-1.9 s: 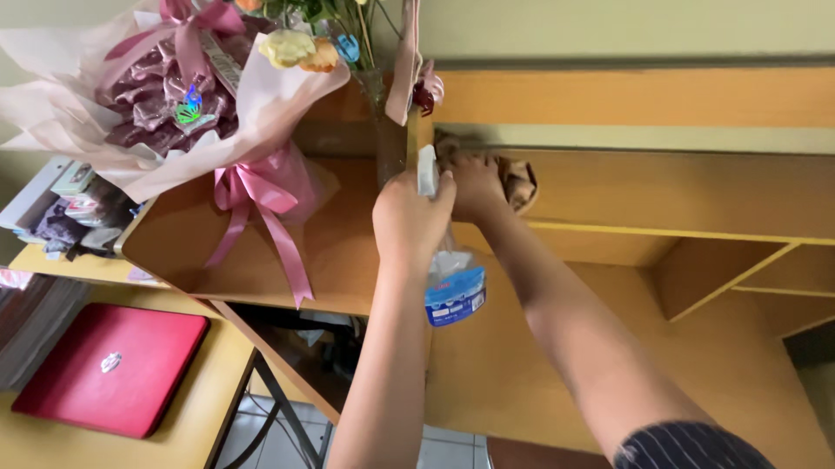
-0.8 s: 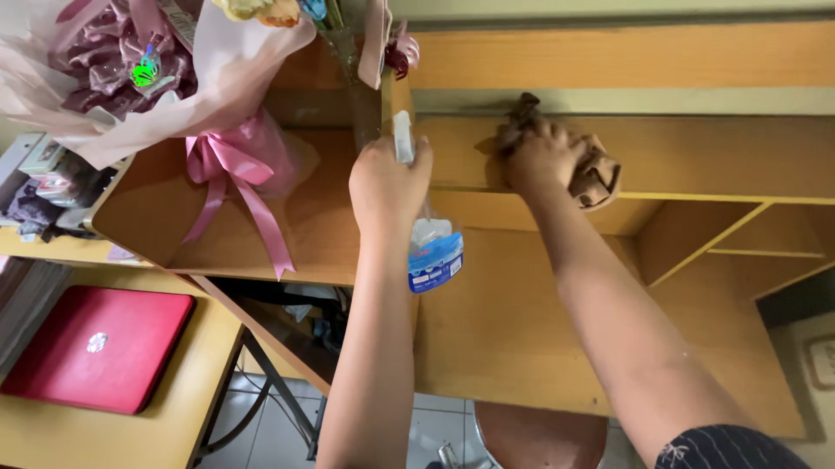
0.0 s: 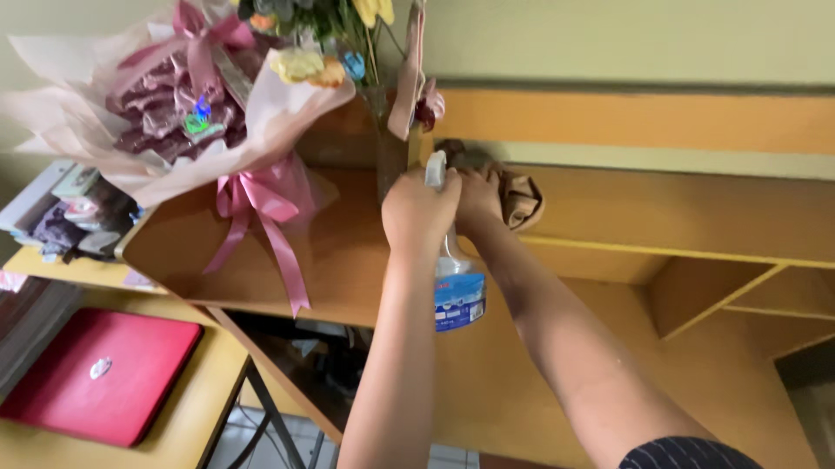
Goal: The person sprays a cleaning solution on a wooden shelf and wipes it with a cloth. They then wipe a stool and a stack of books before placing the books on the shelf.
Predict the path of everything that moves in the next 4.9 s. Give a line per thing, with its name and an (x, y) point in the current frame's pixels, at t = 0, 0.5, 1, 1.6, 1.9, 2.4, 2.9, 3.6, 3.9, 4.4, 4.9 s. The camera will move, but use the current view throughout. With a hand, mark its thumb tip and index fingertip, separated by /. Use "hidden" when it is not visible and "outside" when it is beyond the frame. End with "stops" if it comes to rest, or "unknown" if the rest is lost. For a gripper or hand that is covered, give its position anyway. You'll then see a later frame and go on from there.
clear spray bottle with blue label: (454, 271) (459, 268) (457, 264) (452, 263) (457, 261) (458, 271) (457, 274) (502, 272) (561, 268) (665, 287) (740, 295)
brown cloth: (505, 193) (510, 194) (522, 189) (605, 209) (510, 200) (517, 204) (582, 202) (583, 215) (757, 222) (799, 242) (817, 243)
left hand: (453, 169)/(440, 183) (451, 159)/(440, 177) (453, 159)/(438, 170) (449, 167)/(435, 185) (458, 165)/(444, 181) (459, 174)/(443, 191) (458, 180)/(440, 196) (516, 182)/(495, 198) (579, 179)/(555, 196) (688, 203)/(660, 219) (770, 202)/(735, 225)
right hand: (449, 201)/(451, 174) (449, 205)/(449, 170) (463, 185)/(478, 163) (551, 203)/(562, 189) (444, 198)/(444, 183) (447, 214)/(454, 197) (532, 189)/(536, 190) (528, 205)/(537, 197) (699, 200)/(706, 193) (754, 224)/(737, 217) (757, 218)/(750, 206)

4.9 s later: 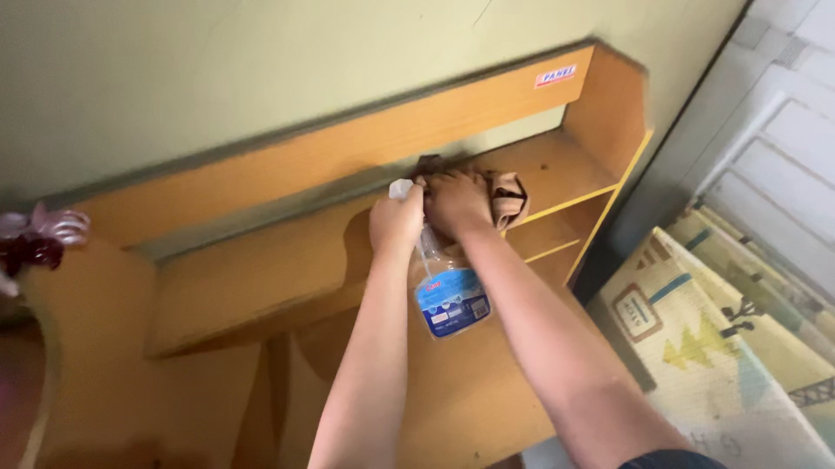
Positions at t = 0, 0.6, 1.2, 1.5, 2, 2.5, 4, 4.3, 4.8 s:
clear spray bottle with blue label: (441, 274) (474, 258) (473, 253) (474, 258) stops
brown cloth: (485, 194) (564, 175) (588, 154) (592, 163) (586, 158) (538, 201) (529, 182) (575, 170) (571, 169)
left hand: (418, 183)/(414, 209) (434, 185)/(436, 200) (434, 182)/(433, 193) (433, 185)/(434, 196) (433, 188)/(433, 205) (435, 188)/(433, 202) (439, 186)/(436, 199) stops
right hand: (434, 193)/(431, 181) (512, 167)/(519, 151) (540, 143)/(549, 135) (545, 149)/(557, 146) (531, 148)/(542, 138) (493, 201)/(493, 185) (474, 177)/(477, 170) (533, 160)/(538, 143) (520, 168)/(520, 160)

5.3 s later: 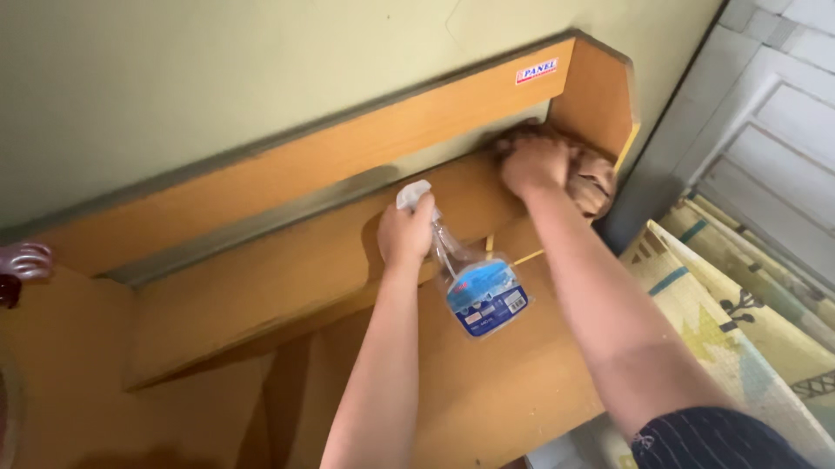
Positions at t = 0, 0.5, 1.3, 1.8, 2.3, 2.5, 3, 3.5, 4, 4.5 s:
clear spray bottle with blue label: (471, 272) (469, 273) (319, 344) (184, 434) (315, 378) (380, 349) (367, 345) (237, 400) (148, 467) outside
brown cloth: (566, 171) (582, 175) (366, 237) (225, 295) (392, 240) (514, 197) (521, 195) (309, 275) (221, 311) (231, 324)
left hand: (430, 196)/(427, 208) (426, 198)/(427, 205) (249, 271)/(262, 284) (122, 349)/(121, 345) (283, 288)/(279, 299) (361, 263)/(351, 271) (327, 264)/(320, 273) (186, 317)/(188, 328) (83, 370)/(76, 384) (92, 400)/(76, 413)
right hand: (514, 153)/(519, 148) (530, 171)/(536, 165) (302, 245)/(303, 216) (154, 341)/(148, 298) (340, 249)/(351, 242) (468, 188)/(467, 185) (463, 183)/(477, 185) (235, 290)/(249, 258) (152, 354)/(158, 340) (161, 352)/(181, 335)

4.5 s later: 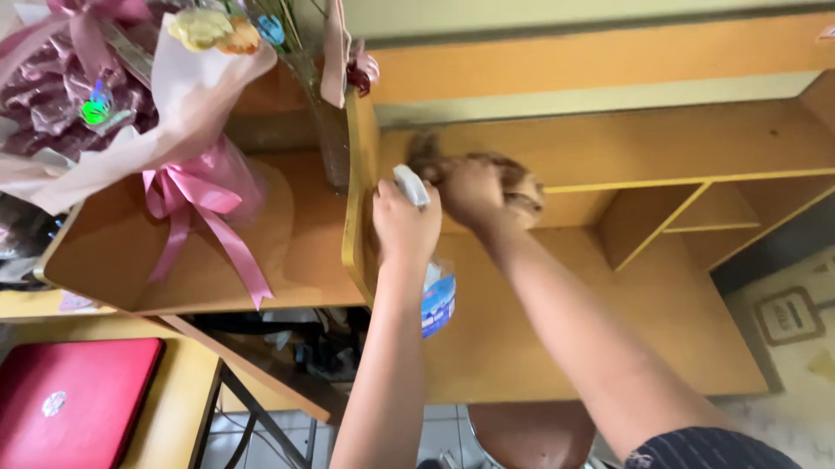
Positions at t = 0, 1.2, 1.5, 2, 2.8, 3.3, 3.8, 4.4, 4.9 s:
clear spray bottle with blue label: (433, 275) (495, 371) (497, 361) (493, 376) outside outside outside (483, 377) (468, 364)
brown cloth: (496, 182) (597, 295) (532, 272) (579, 288) (483, 398) (471, 441) (560, 393) (548, 273) (440, 300)
left hand: (426, 186)/(404, 192) (493, 319)/(483, 323) (482, 313)/(474, 315) (479, 322)/(470, 328) (433, 421)/(423, 417) (439, 448)/(427, 443) (486, 426)/(476, 421) (466, 322)/(459, 324) (450, 314)/(442, 313)
right hand: (439, 182)/(446, 177) (568, 309)/(584, 283) (518, 292)/(525, 267) (571, 295)/(580, 273) (493, 398)/(487, 381) (472, 454)/(464, 437) (566, 391)/(575, 374) (531, 279)/(549, 256) (450, 327)/(444, 311)

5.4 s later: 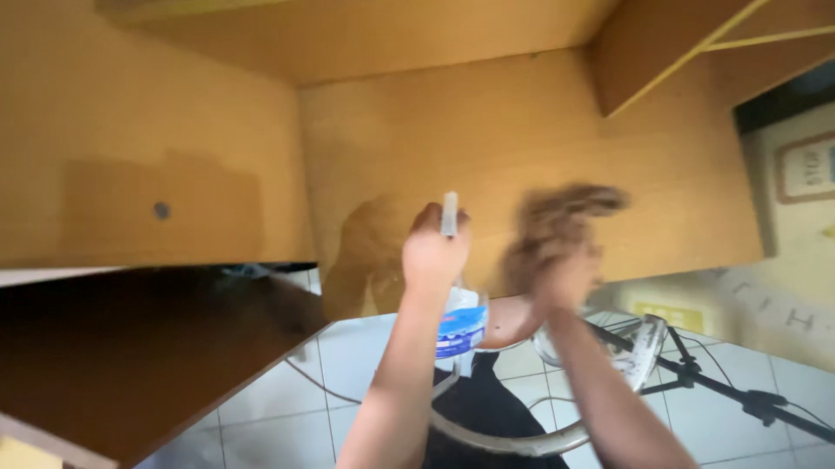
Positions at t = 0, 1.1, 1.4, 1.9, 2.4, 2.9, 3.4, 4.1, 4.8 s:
clear spray bottle with blue label: (459, 300) (639, 246) (637, 256) (637, 305) (618, 322) (553, 293) (483, 292) (484, 279) (540, 331)
brown cloth: (555, 234) (725, 148) (709, 150) (714, 276) (676, 293) (554, 198) (588, 185) (525, 290) (568, 310)
left hand: (460, 211)/(446, 219) (674, 180)/(648, 183) (674, 193)/(649, 193) (687, 244)/(657, 243) (662, 252)/(638, 249) (584, 225)/(570, 217) (509, 215)/(494, 211) (512, 205)/(497, 199) (618, 225)/(584, 218)
right hand: (554, 255)/(573, 223) (725, 159)/(755, 118) (695, 161)/(716, 130) (727, 282)/(738, 267) (699, 295)/(698, 282) (545, 217)/(555, 194) (572, 163)/(587, 158) (488, 308)/(481, 283) (595, 296)/(619, 261)

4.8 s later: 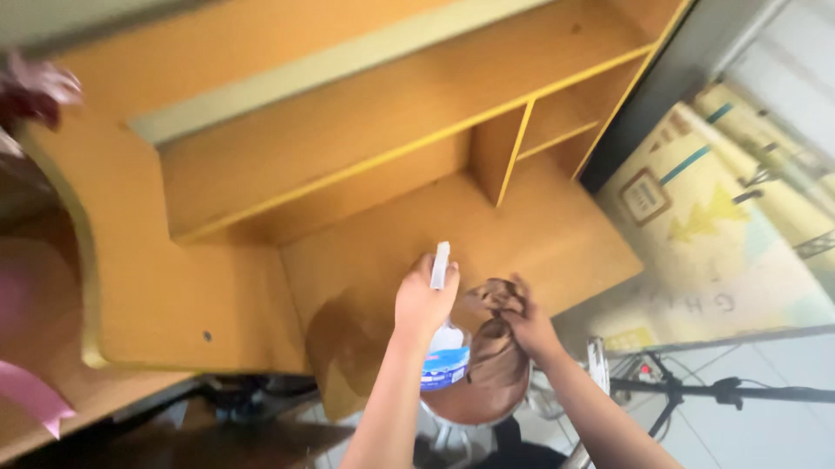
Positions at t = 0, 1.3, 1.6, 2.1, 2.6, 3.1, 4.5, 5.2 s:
clear spray bottle with blue label: (445, 337) outside outside (583, 6) (585, 2) (594, 1) (465, 32) (219, 103)
brown cloth: (494, 328) outside outside outside outside outside outside outside
left hand: (455, 264)/(444, 267) outside outside outside outside outside outside outside
right hand: (505, 311)/(511, 283) outside outside outside outside outside outside outside

